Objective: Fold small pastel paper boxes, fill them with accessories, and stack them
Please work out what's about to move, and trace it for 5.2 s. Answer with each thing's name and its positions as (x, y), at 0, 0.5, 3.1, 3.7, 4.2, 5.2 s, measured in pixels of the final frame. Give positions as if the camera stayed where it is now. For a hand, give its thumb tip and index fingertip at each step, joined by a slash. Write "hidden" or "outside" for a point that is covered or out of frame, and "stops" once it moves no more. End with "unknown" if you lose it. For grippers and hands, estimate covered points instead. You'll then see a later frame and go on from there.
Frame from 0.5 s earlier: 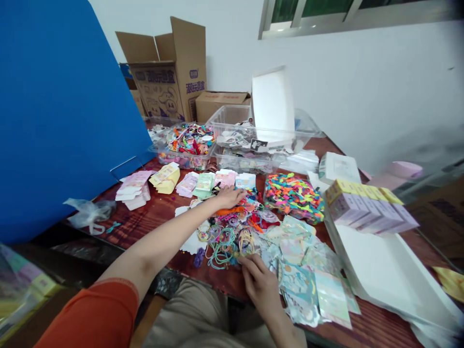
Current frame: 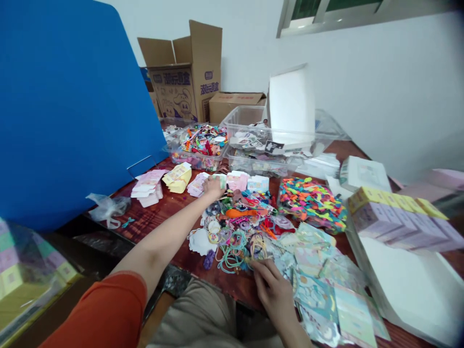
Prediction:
stack of flat green box blanks: (220, 181) (220, 179) hidden (257, 287) (257, 283) (272, 242)
green paper box: hidden hidden hidden (263, 267) (263, 269) (264, 278)
right hand: (256, 268)/(244, 262) (257, 267)/(245, 260) (256, 266)/(247, 260) (247, 272)/(256, 238) (254, 265)/(259, 242) (265, 276)/(259, 262)

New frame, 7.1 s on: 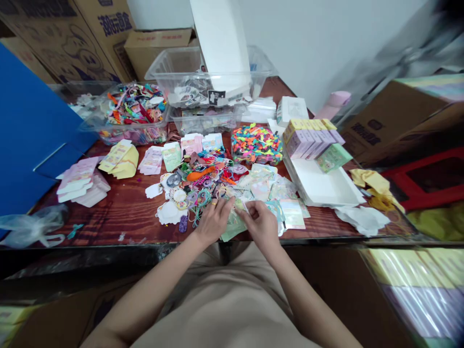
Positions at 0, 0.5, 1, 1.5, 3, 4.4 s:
green paper box: (235, 215) (229, 240) (221, 235) (223, 243) (226, 232) (141, 267)
left hand: (226, 210)/(234, 198) (240, 257)/(248, 245) (233, 253)/(233, 234) (225, 227)/(225, 216) (227, 202)/(225, 195) (138, 260)/(133, 238)
right hand: (239, 206)/(244, 210) (240, 231)/(238, 235) (239, 222)/(232, 213) (233, 222)/(234, 215) (239, 205)/(235, 201) (172, 216)/(169, 214)

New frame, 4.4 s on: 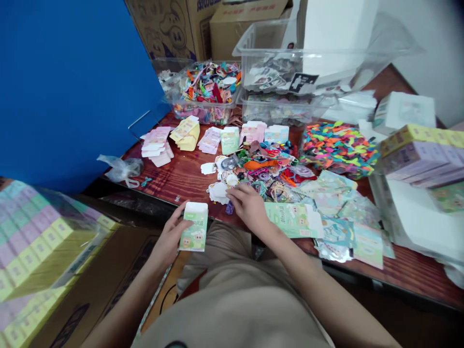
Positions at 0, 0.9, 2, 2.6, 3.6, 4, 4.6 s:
green paper box: (194, 228) (200, 218) (218, 224) (218, 223) (229, 219) (252, 226) (263, 229)
red and white die-cut sticker: (220, 192) (219, 194) (223, 214) (226, 210) hidden hidden hidden
left hand: (195, 222)/(189, 202) (211, 220)/(199, 206) (227, 229)/(215, 208) (227, 227)/(223, 210) (237, 224)/(225, 201) (257, 235)/(248, 208) (267, 240)/(263, 210)
right hand: (227, 196)/(223, 193) (224, 194)/(224, 196) (225, 206)/(229, 214) (231, 199)/(233, 208) (327, 193)/(332, 190) (311, 192)/(306, 186) (311, 194)/(305, 191)

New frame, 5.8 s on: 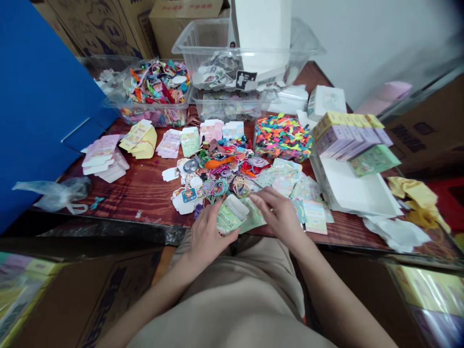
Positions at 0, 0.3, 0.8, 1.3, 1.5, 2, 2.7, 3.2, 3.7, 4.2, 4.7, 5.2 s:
green paper box: (231, 216) (229, 214) (227, 214) (227, 207) (228, 208) (227, 206) (225, 210) (226, 212) (234, 225) (238, 226) (242, 225) (343, 165)
small orange accessory: hidden (252, 175) (232, 202) (235, 206) (236, 208) (235, 206) hidden hidden hidden hidden hidden hidden
small neon yellow accessory: hidden hidden hidden hidden hidden (295, 126) (222, 202) hidden hidden hidden hidden hidden
left hand: (234, 224)/(223, 200) (233, 224)/(220, 199) (234, 218)/(222, 194) (234, 216)/(219, 192) (233, 218)/(220, 193) (233, 216)/(218, 191) (237, 216)/(218, 191) (239, 219)/(220, 194) (223, 204)/(223, 199) (228, 206)/(227, 196) (232, 205)/(235, 194) (254, 218)/(251, 204)
right hand: (251, 195)/(248, 201) (249, 173)/(250, 173) (239, 203)/(236, 206) (256, 162)/(251, 167) (289, 132)/(291, 130) (286, 126)/(293, 134) (236, 209)/(228, 203) (238, 216)/(229, 210) (246, 212)/(230, 200) (246, 211)/(236, 202) (252, 215)/(241, 204) (365, 164)/(358, 150)

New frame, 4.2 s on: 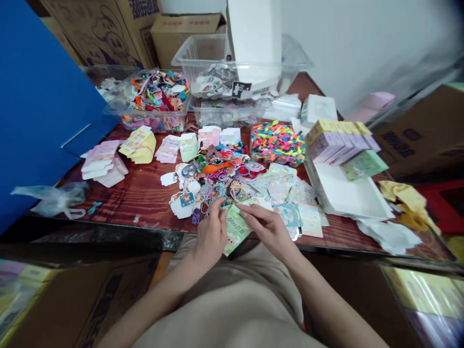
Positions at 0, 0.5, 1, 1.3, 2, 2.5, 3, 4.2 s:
green paper box: (235, 229) (239, 229) (333, 170) (360, 169) stops
green paper box: hidden hidden hidden hidden (247, 223) (242, 231) (246, 235) (187, 238)
left hand: (225, 210)/(225, 200) (229, 209)/(232, 198) (251, 222)/(248, 208) (249, 227)/(251, 208) (247, 216)/(244, 198) (255, 247)/(252, 230) (246, 220)/(245, 210) (183, 231)/(173, 214)
right hand: (243, 214)/(233, 206) (248, 219)/(237, 207) (354, 169)/(347, 156) (370, 164)/(370, 157) (255, 210)/(252, 200) (263, 217)/(259, 199) (261, 214)/(252, 213) (205, 247)/(193, 233)

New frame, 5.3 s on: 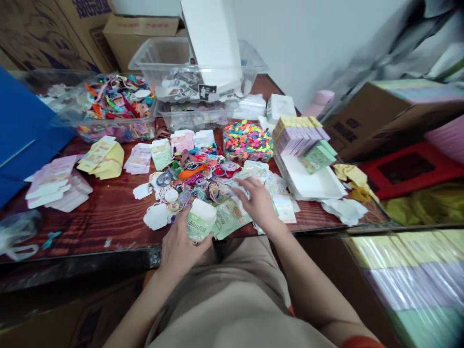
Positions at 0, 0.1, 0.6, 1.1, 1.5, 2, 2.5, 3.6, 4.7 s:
green paper box: (200, 221) (205, 221) (227, 224) (226, 227) (232, 235) (230, 243) (214, 226) (213, 222) (206, 229)
pastel striped packet: (284, 209) (284, 209) (286, 210) (290, 205) (253, 223) (237, 232) hidden hidden hidden
thin hair tie: hidden hidden hidden hidden hidden hidden (219, 189) (220, 199) hidden
left hand: (207, 231)/(190, 206) (211, 231)/(195, 205) (229, 235)/(218, 209) (233, 238)/(219, 210) (234, 244)/(228, 216) (232, 250)/(226, 222) (218, 237)/(205, 212) (218, 233)/(202, 208) (213, 235)/(198, 213)
right hand: (234, 190)/(232, 182) (254, 187)/(258, 175) (275, 188)/(271, 179) (288, 213)/(288, 201) (281, 225)/(263, 214) (238, 223)/(225, 216) (222, 185)/(222, 188) (222, 199)/(223, 200) (212, 224)/(208, 224)

